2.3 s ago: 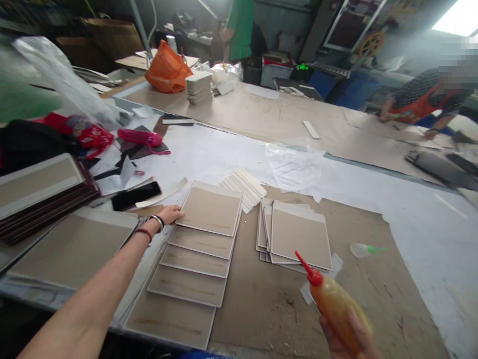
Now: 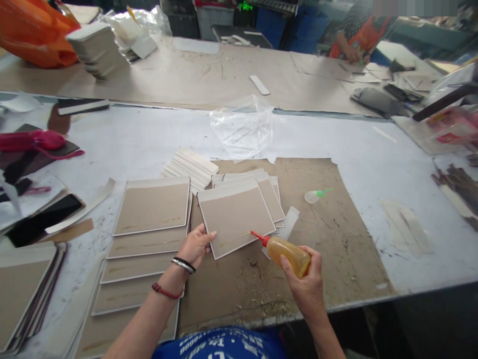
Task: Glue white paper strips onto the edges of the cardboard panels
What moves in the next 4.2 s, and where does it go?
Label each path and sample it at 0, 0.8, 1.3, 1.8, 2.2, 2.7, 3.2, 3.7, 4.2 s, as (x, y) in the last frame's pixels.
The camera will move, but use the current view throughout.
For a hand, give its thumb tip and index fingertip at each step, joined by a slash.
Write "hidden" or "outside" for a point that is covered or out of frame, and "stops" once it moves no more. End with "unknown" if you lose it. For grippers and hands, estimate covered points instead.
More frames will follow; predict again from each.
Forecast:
glue bottle with red nozzle: (286, 254) (276, 260) (278, 263) (279, 265) (288, 257) (292, 254) (270, 255) (283, 254) (309, 246)
white-edged cardboard panel: (236, 216) (238, 219) (141, 174) (145, 189) (155, 195) stops
white-edged cardboard panel: (272, 201) (272, 201) (272, 201) (272, 201) (249, 207) (239, 204) (241, 210) (238, 206) (235, 208)
left hand: (221, 233)/(217, 225) (220, 234)/(217, 227) (125, 191)/(127, 181) (130, 191)/(129, 187) (232, 213)/(224, 218) (228, 210)/(221, 214) (222, 218)/(220, 209) (219, 218)/(217, 205) (224, 218)/(220, 207)
right hand: (285, 257)/(300, 249) (278, 264)/(289, 254) unknown

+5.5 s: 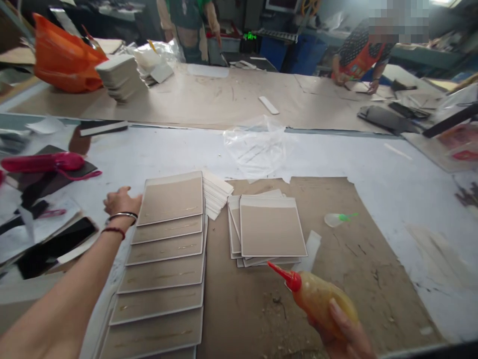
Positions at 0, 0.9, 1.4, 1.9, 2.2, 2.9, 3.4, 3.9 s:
glue bottle with red nozzle: (323, 301) (335, 302) (305, 303) (316, 302) (332, 302) (354, 297) (411, 337) outside
white-edged cardboard panel: (272, 228) (277, 237) (272, 247) (271, 247) (271, 248) (274, 249) (301, 272) (329, 327)
right hand: (332, 302)/(327, 288) (347, 307)/(341, 291) (307, 308)/(316, 291) (318, 307)/(329, 294) (332, 304)/(346, 295) (353, 301)/(366, 292) (432, 344)/(404, 316) outside

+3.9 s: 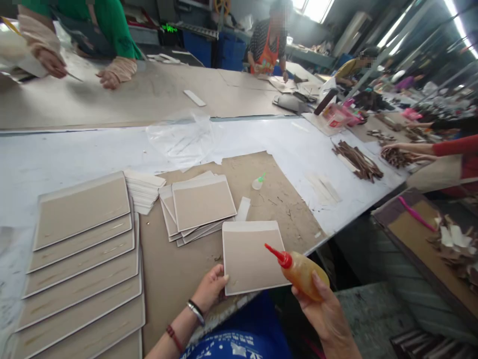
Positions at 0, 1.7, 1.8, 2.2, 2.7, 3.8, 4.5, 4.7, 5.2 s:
glue bottle with red nozzle: (305, 275) hidden hidden hidden hidden (230, 261) (246, 249) (252, 242) (252, 247)
small clear bottle with green nozzle: (258, 182) (310, 195) stops
white-edged cardboard panel: (255, 256) (290, 234) stops
white-edged cardboard panel: (204, 202) (204, 202) (204, 202) (204, 202) (204, 202) (206, 229) (203, 233) stops
left hand: (235, 277)/(233, 274) (313, 199)/(309, 191) (315, 202)/(311, 192) (232, 203)/(226, 201) (188, 222)/(177, 224) (190, 258)/(194, 256) (188, 262)/(192, 259) (189, 262)/(191, 260) (193, 263)/(192, 260)

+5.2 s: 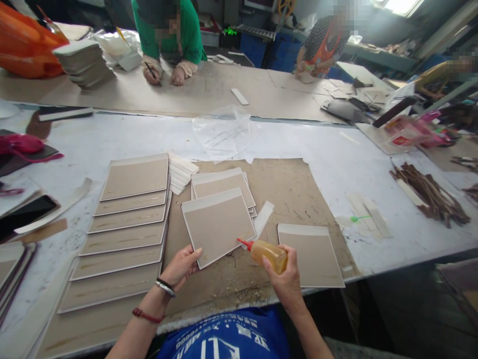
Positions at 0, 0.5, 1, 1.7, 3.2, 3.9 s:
glue bottle with red nozzle: (267, 255) (263, 276) (361, 296) (355, 285) (238, 255) (265, 242)
white-edged cardboard panel: (220, 225) (227, 221) (316, 209) (310, 243) stops
white-edged cardboard panel: (222, 183) (222, 183) (222, 183) (222, 183) (214, 219) (213, 220)
left hand: (207, 251)/(206, 248) (212, 246)/(213, 243) (298, 218)/(297, 213) (280, 233)/(277, 235) (201, 245)/(205, 240) (201, 246)/(205, 242)
right hand: (269, 255)/(281, 247) (271, 276)/(274, 264) (375, 299)/(358, 286) (366, 285)/(358, 279) (238, 257)/(249, 242) (262, 244)/(275, 235)

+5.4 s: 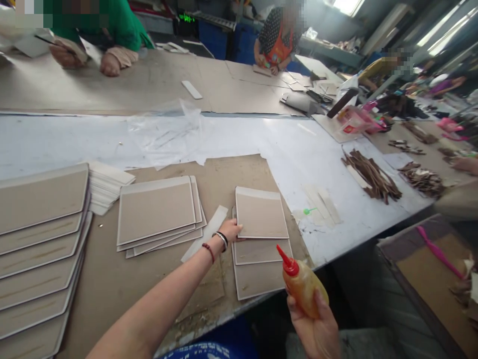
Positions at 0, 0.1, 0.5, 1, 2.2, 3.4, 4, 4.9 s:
glue bottle with red nozzle: (303, 287) (299, 282) (271, 264) (228, 262) (159, 301) (172, 289) (187, 282) (286, 279)
white-edged cardboard panel: (261, 213) (259, 214) (258, 223) stops
white-edged cardboard panel: (156, 210) (156, 210) (156, 210) (144, 206) (139, 247) (146, 245) (147, 247) (244, 191)
left hand: (248, 227)/(246, 226) (243, 228)/(240, 228) (148, 225)/(124, 223) (129, 230)/(123, 224) (108, 286)/(126, 274) (113, 285)/(128, 268) (109, 289)/(125, 274) (232, 202)/(231, 202)
right hand: (311, 287)/(305, 279) (309, 284)/(303, 275) (276, 267)/(273, 258) (230, 263)/(233, 252) (152, 307)/(179, 280) (169, 291)/(191, 273) (181, 285)/(204, 269) (295, 279)/(288, 271)

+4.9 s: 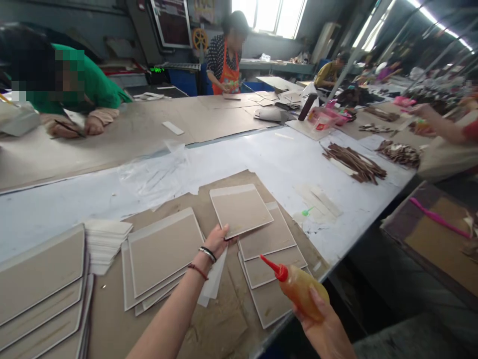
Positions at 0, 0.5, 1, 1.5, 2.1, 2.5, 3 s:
glue bottle with red nozzle: (301, 290) (289, 281) (242, 286) (229, 301) outside (184, 346) (224, 299)
white-edged cardboard panel: (240, 209) (255, 211) stops
white-edged cardboard panel: (166, 249) (166, 249) (166, 249) (160, 250) (135, 308) stops
left hand: (231, 225)/(231, 224) (179, 249)/(164, 246) (151, 273)/(135, 278) (144, 273)/(133, 270) (112, 354)/(129, 325) outside/(126, 327) outside/(129, 325)
right hand: (309, 288)/(302, 281) (293, 277)/(292, 273) (242, 284)/(246, 273) (229, 301)/(236, 286) outside/(192, 327) (177, 356)/(202, 319) (219, 305)/(238, 282)

